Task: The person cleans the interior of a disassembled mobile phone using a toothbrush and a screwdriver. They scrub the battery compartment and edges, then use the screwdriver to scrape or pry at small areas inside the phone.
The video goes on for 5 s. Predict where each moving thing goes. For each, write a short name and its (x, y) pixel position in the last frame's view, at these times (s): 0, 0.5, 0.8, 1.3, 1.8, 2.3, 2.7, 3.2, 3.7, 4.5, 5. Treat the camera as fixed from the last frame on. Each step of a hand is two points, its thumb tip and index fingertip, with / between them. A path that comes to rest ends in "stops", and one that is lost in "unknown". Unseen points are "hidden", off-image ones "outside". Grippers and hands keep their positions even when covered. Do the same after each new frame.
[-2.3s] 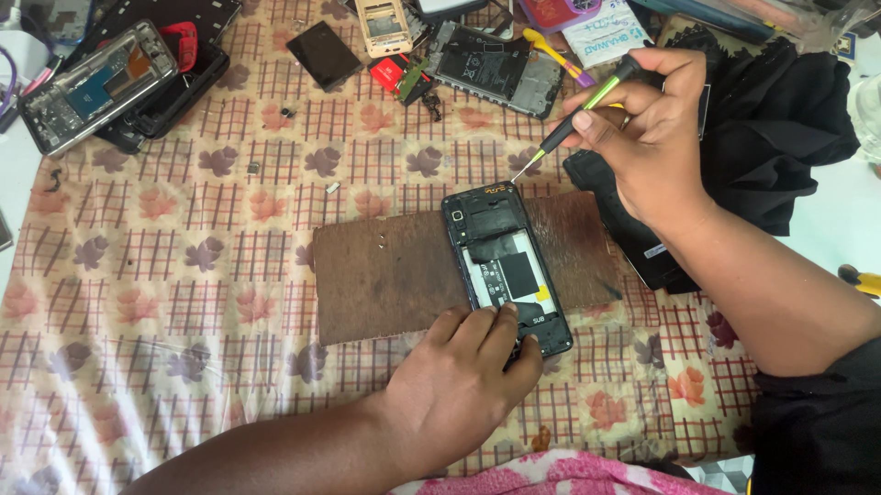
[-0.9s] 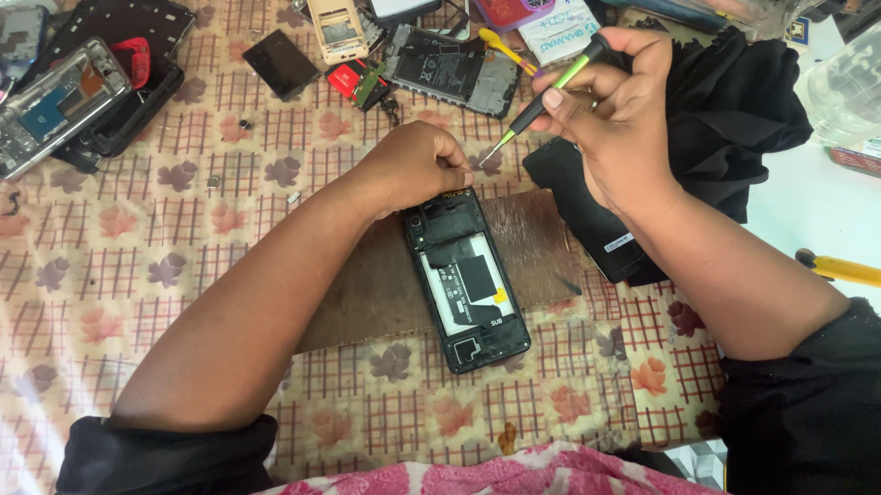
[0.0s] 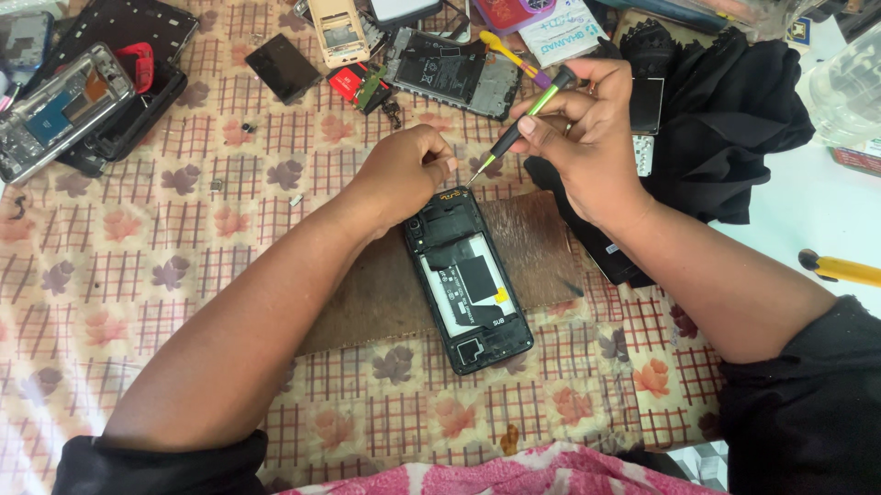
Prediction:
green and black precision screwdriver: (523, 121) (521, 122) (521, 123) (520, 124) (520, 126) (520, 127) (519, 131) (551, 135) (529, 169) (501, 214) (493, 209)
left hand: (458, 161)/(453, 162) (450, 160)/(446, 166) (448, 159)/(446, 164) (446, 160)/(443, 162) (445, 161)/(442, 163) (444, 162)/(440, 165) (445, 162)/(441, 165) (444, 163)/(440, 166) (447, 159)/(448, 163) (372, 136)/(385, 103) (340, 123)/(325, 73)
right hand: (528, 122)/(569, 71) (526, 123)/(564, 77) (525, 125)/(564, 76) (528, 124)/(564, 78) (529, 123)/(561, 78) (528, 125)/(563, 79) (529, 125)/(562, 85) (544, 127)/(562, 86) (503, 226)/(468, 212) (506, 222)/(469, 208) (499, 217)/(468, 206)

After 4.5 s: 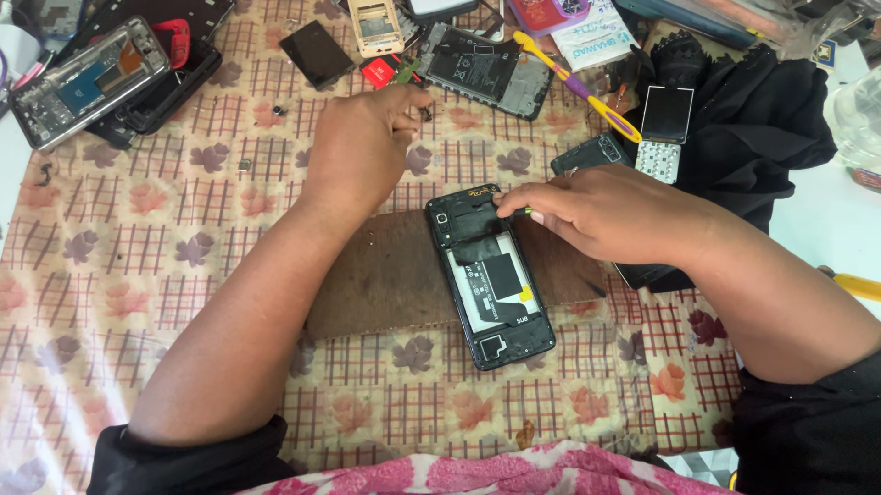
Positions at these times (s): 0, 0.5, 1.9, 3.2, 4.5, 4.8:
green and black precision screwdriver: (530, 213) (522, 208) (527, 220) hidden (574, 113) (565, 125)
left hand: (408, 130)/(423, 99) (379, 116)/(369, 67) (474, 181)/(475, 181) (415, 161)/(409, 144) (494, 334)/(490, 318) (519, 406)/(540, 325)
right hand: (534, 221)/(499, 205) (528, 216)/(498, 204) (536, 232)/(503, 220) (540, 242)/(489, 227) (565, 133)/(581, 101) (583, 118)/(615, 93)

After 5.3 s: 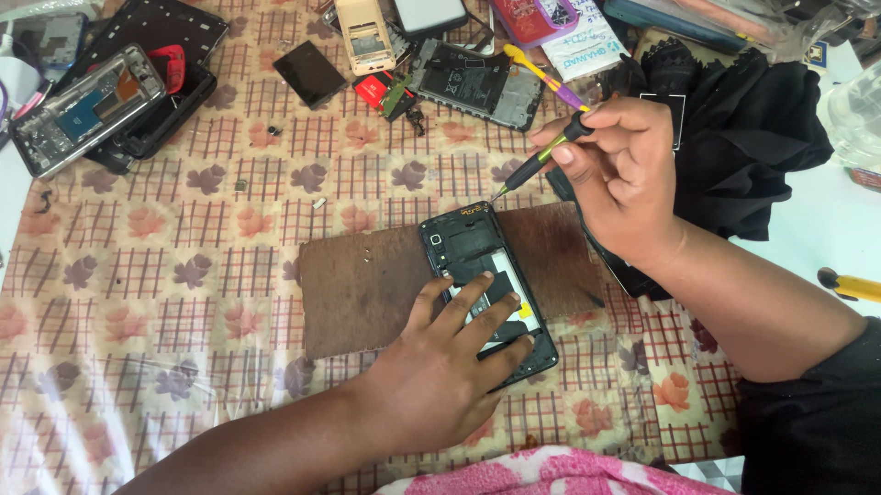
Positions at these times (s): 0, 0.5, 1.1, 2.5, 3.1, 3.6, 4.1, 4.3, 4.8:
green and black precision screwdriver: (544, 154) (544, 155) (539, 159) (516, 186) (496, 164) (508, 157) (503, 167) (509, 168) (512, 161)
right hand: (565, 152)/(594, 126) (564, 155)/(592, 126) (561, 157)/(587, 127) (534, 191)/(542, 167) (515, 176)/(519, 137) (526, 170)/(533, 126) (518, 177)/(525, 136) (509, 184)/(531, 136) (511, 179)/(535, 120)

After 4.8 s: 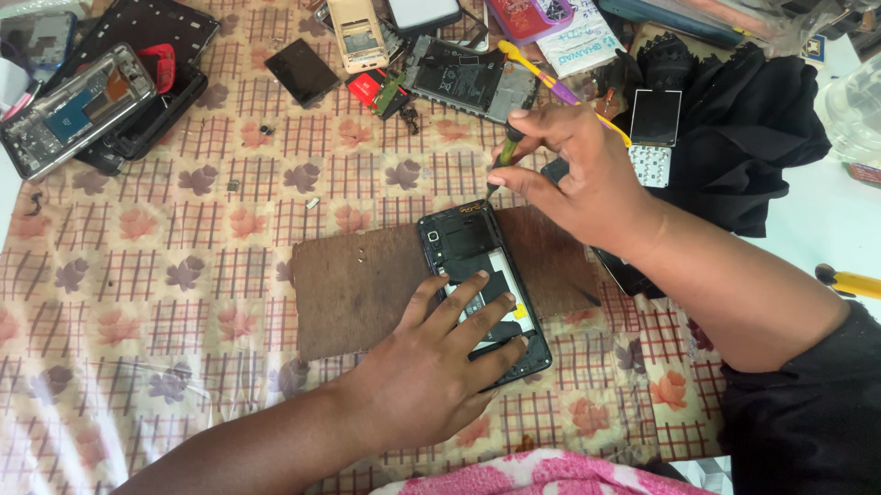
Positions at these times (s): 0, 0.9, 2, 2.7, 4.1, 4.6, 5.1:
green and black precision screwdriver: (504, 158) (494, 164) (498, 158) (498, 159) (487, 159) (520, 120) (505, 134)
left hand: (490, 403)/(517, 343) (488, 403)/(516, 342) (488, 404)/(514, 344) (488, 404)/(515, 346) (490, 398)/(517, 341) (335, 246)/(343, 230) (346, 252)/(346, 244)
right hand: (503, 176)/(525, 116) (504, 178)/(510, 133) (511, 169)/(514, 121) (510, 171)/(517, 120) (496, 185)/(504, 123) (514, 149)/(562, 70) (503, 159)/(541, 88)

